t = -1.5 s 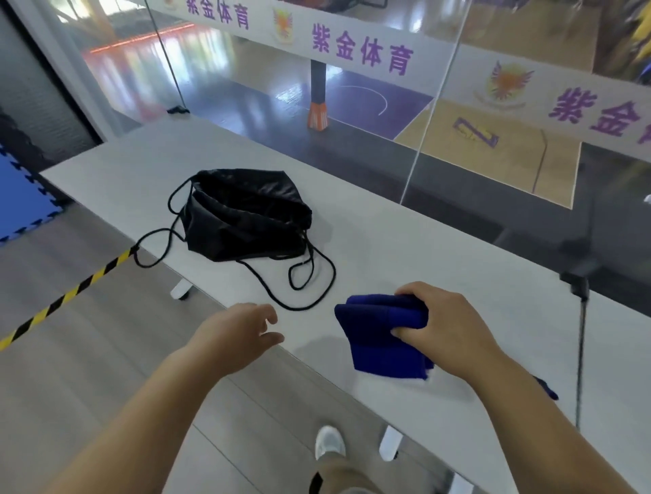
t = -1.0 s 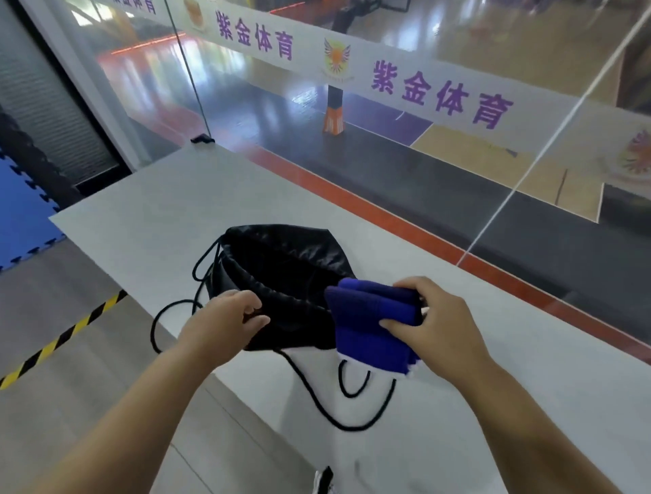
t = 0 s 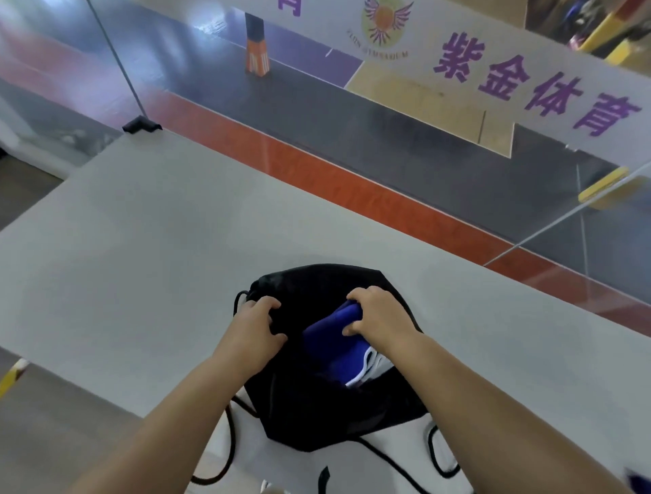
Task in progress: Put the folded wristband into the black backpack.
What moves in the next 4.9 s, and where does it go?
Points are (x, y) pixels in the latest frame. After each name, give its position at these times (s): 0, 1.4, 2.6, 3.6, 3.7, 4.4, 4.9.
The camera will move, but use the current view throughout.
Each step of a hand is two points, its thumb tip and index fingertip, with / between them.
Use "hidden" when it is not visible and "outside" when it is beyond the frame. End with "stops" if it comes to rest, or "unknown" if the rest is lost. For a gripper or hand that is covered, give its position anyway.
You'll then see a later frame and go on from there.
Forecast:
navy folded wristband: (639, 483) (639, 483) outside outside outside outside (438, 368)
navy folded wristband: outside outside outside outside outside outside (454, 413)
left hand: (284, 331)/(279, 300) outside outside/(640, 479) outside outside outside (324, 424)/(318, 408)
right hand: (343, 330)/(347, 296) outside outside outside outside outside (469, 427)/(469, 417)

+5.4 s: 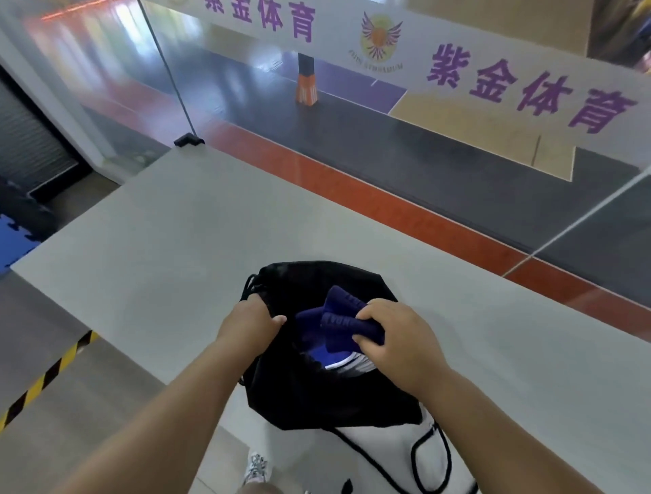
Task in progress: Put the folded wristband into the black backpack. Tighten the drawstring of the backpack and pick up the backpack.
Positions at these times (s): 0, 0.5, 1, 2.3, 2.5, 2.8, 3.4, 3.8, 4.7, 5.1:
black drawstring backpack: (325, 356) (310, 346) (312, 346) (329, 341) (328, 343) (332, 316) (357, 277) (369, 262) (375, 279) (383, 250)
folded blue cloth with white edging: (325, 344) (325, 344) (325, 344) (336, 327) (333, 329) (338, 310) hidden hidden hidden hidden
navy folded wristband: (346, 304) (331, 293) hidden hidden hidden hidden hidden hidden hidden hidden
navy folded wristband: (348, 331) (297, 328) hidden hidden hidden hidden hidden hidden hidden hidden
left hand: (281, 315)/(264, 315) (242, 304)/(238, 307) (258, 280)/(241, 277) (260, 287)/(264, 283) (250, 275)/(254, 282) (267, 206)/(264, 217) (279, 163)/(284, 162) (340, 136)/(357, 118) (399, 130)/(409, 129) (438, 154)/(442, 51)
right hand: (356, 337)/(354, 327) (308, 338)/(294, 331) (325, 308)/(326, 303) (398, 360)/(408, 348) (438, 357)/(422, 356) (441, 267)/(442, 272) (473, 255)/(509, 285) (525, 192)/(512, 173) (428, 139)/(427, 154) (432, 43)/(430, 62)

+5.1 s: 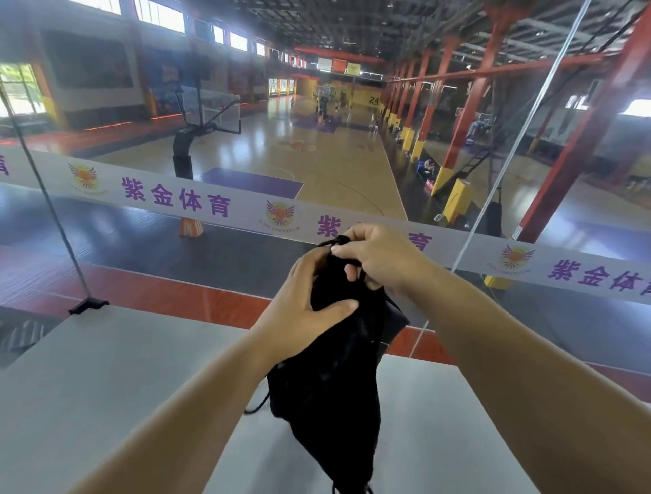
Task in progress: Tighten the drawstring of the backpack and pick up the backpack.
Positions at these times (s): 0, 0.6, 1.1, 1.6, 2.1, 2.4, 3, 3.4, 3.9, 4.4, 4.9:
black drawstring backpack: (331, 367) (320, 389) (336, 381) (311, 390) (302, 404) (291, 408) (299, 391) (302, 400) (370, 385) outside hidden
left hand: (355, 303)/(339, 248) (345, 308)/(368, 277) (359, 300)/(362, 291) (318, 306)/(334, 309) (327, 312)/(324, 325) (338, 321)/(314, 322) (314, 317)/(311, 319) (342, 316)/(327, 314) (326, 299)/(316, 301) (425, 365)/(404, 357) unknown
right hand: (333, 246)/(335, 255) (382, 253)/(382, 263) (375, 249)/(378, 262) (395, 279)/(401, 291) (343, 342)/(331, 301) (345, 301)/(344, 312) (384, 302)/(398, 309) (384, 263)/(393, 285) (404, 237)/(412, 260) outside unknown

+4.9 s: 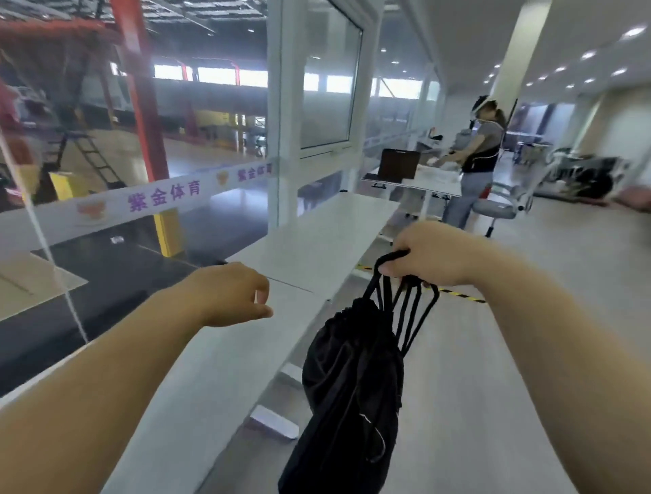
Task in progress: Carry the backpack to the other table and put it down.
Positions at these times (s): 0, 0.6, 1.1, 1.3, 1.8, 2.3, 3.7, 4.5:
black drawstring backpack: (351, 399) outside outside outside outside outside outside outside
left hand: (277, 307)/(265, 309) (597, 389)/(579, 381) outside outside outside outside outside outside
right hand: (376, 265)/(410, 277) outside outside outside outside outside outside outside

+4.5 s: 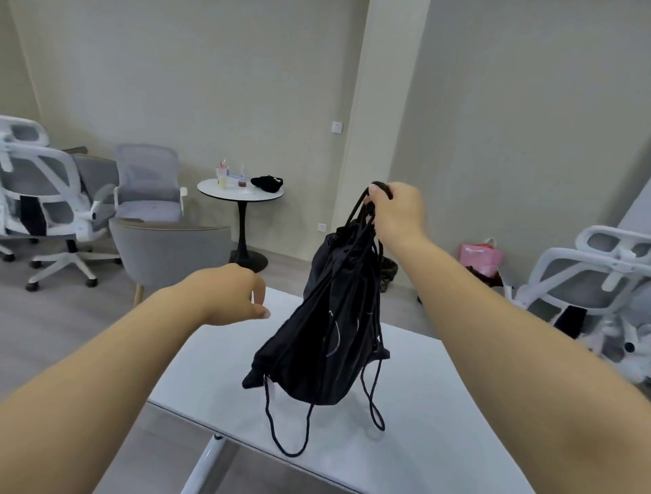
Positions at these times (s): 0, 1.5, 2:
black drawstring backpack: (331, 321) (331, 356) (321, 352)
left hand: (273, 308)/(262, 306) (320, 395)/(330, 376) (296, 373)/(305, 364)
right hand: (376, 189)/(366, 207) (340, 394)/(346, 381) (317, 380)/(325, 373)

